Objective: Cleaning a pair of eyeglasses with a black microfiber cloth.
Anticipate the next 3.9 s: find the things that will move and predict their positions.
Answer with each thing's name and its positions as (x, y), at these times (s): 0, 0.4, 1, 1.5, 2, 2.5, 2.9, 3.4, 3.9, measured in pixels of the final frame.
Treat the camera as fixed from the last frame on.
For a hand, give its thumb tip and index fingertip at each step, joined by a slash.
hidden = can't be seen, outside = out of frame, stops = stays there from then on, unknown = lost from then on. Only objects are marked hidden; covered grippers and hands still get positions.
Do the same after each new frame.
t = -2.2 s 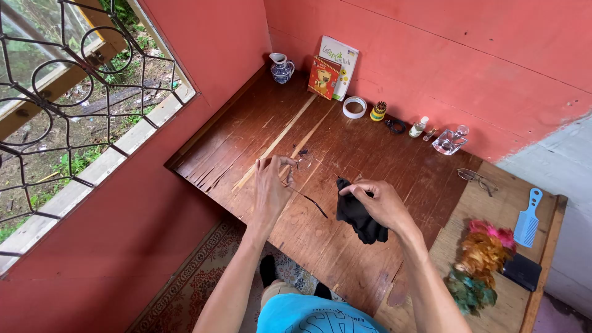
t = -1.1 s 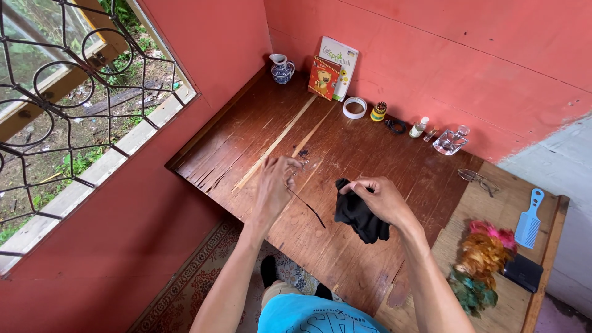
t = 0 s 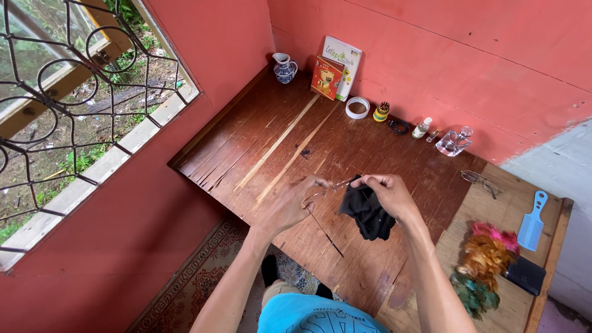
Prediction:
round wire-frame eyeglasses: (326, 190) (324, 192) (319, 193) (297, 172) (302, 175) (314, 184) (297, 175) (311, 178) (308, 176)
black microfiber cloth: (367, 212) (363, 210) (352, 216) (357, 220) (353, 228) (351, 212) (351, 210) (364, 198) (364, 206)
left hand: (306, 204)/(324, 185) (308, 227)/(330, 184) (320, 186)/(319, 181) (296, 172)/(294, 173) (303, 174)/(297, 180) (316, 183)/(310, 186) (292, 172)/(290, 174) (314, 198)/(313, 171) (313, 191)/(302, 167)
right hand: (365, 177)/(355, 182) (365, 177)/(354, 184) (356, 183)/(344, 193) (356, 193)/(347, 205) (359, 196)/(353, 208) (356, 181)/(343, 191) (361, 180)/(348, 188) (375, 173)/(371, 164) (367, 183)/(365, 171)

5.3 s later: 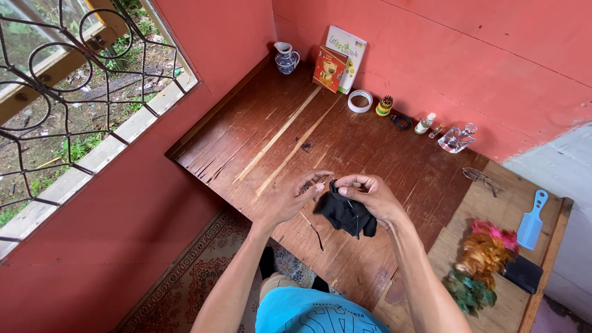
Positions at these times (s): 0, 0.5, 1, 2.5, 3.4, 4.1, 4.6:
round wire-frame eyeglasses: (319, 188) (322, 190) (309, 183) (305, 188) (307, 186) (316, 185) (310, 185)
black microfiber cloth: (346, 212) (351, 207) (351, 216) (357, 204) (354, 212) (355, 211) (341, 210)
left hand: (322, 187)/(329, 173) (330, 196)/(332, 174) (316, 194)/(320, 173) (308, 178)/(306, 179) (313, 186)/(311, 184) (318, 184)/(319, 180) (311, 184)/(312, 179)
right hand: (341, 191)/(336, 184) (337, 186)/(336, 185) (336, 192)/(334, 193) (346, 180)/(342, 181) (341, 193)/(341, 193) (353, 186)/(353, 184) (334, 186)/(338, 183)

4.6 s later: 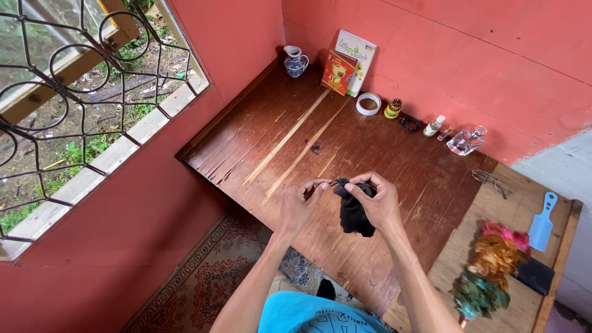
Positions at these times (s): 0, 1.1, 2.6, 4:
round wire-frame eyeglasses: (324, 186) (253, 187) (239, 176) (246, 179)
black microfiber cloth: (355, 211) (272, 223) (267, 213) (265, 218)
left hand: (325, 185)/(326, 180) (234, 151)/(242, 153) (225, 174)/(232, 168) (229, 179)/(232, 177)
right hand: (348, 186)/(352, 184) (282, 186)/(274, 187) (270, 179)/(269, 171) (263, 181)/(263, 176)

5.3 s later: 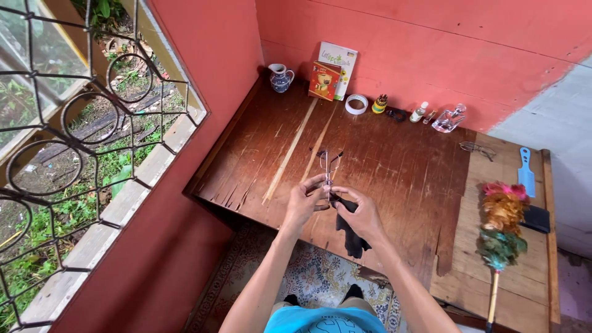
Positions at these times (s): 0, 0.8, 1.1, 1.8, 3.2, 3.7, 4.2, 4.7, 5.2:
round wire-frame eyeglasses: (327, 171) (397, 171) (426, 173) (437, 173) (476, 136) (478, 137) (481, 131) stops
black microfiber cloth: (352, 229) (429, 205) (459, 207) (461, 209) (490, 173) (492, 175) (493, 168) (447, 160) (411, 184)
left hand: (325, 187)/(326, 176) (380, 163)/(382, 164) (404, 170)/(404, 167) (416, 167)/(416, 166) (460, 150)/(458, 127) (453, 150)/(461, 126) (459, 151)/(462, 139) (444, 147)/(440, 150) (404, 183)/(396, 176)
right hand: (336, 204)/(334, 190) (419, 168)/(413, 164) (452, 172)/(442, 166) (459, 178)/(457, 177) (493, 142)/(493, 138) (494, 145)/(496, 140) (498, 145)/(499, 139) (462, 135)/(462, 125) (424, 175)/(421, 180)

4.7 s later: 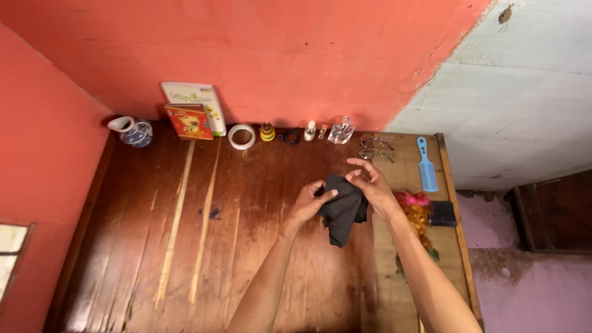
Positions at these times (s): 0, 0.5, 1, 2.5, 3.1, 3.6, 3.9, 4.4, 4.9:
black microfiber cloth: (341, 207) (311, 244) (315, 251) (319, 231) (322, 164) (320, 187) (308, 247) (292, 332) (301, 323)
left hand: (336, 191)/(334, 191) (304, 243)/(297, 229) (306, 242)/(284, 220) (316, 251)/(318, 229) (316, 176)/(323, 161) (302, 207)/(314, 189) (296, 259)/(304, 246) outside (290, 328)/(291, 317)
right hand: (349, 178)/(348, 161) (320, 234)/(321, 238) (335, 232)/(347, 214) (325, 257)/(328, 233) (330, 178)/(333, 157) (333, 197)/(328, 184) (330, 253)/(322, 243) outside/(306, 325) (318, 322)/(313, 310)

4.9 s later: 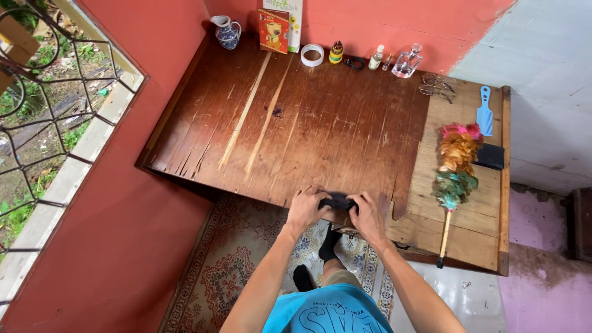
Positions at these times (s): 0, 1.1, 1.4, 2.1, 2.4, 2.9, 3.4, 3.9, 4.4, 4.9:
black microfiber cloth: (338, 202) (377, 158) stops
rectangular thin-frame eyeglasses: (437, 92) (437, 92) (437, 92) (412, 99) (371, 113) (303, 133) (274, 135) (272, 120) (292, 132) (316, 160)
left hand: (326, 206)/(328, 198) (375, 134)/(373, 130) (398, 104)/(403, 97) (392, 98)/(395, 96) (362, 117)/(367, 110) (295, 136)/(295, 137) (269, 133)/(271, 137) (251, 131)/(253, 124) (270, 139)/(272, 131) (294, 167)/(299, 159)
right hand: (352, 207)/(348, 197) (398, 143)/(401, 136) (437, 106)/(440, 99) (428, 107)/(428, 102) (380, 120)/(379, 116) (315, 134)/(311, 133) (293, 126)/(289, 126) (297, 119)/(293, 119) (321, 131)/(317, 129) (338, 161)/(332, 150)

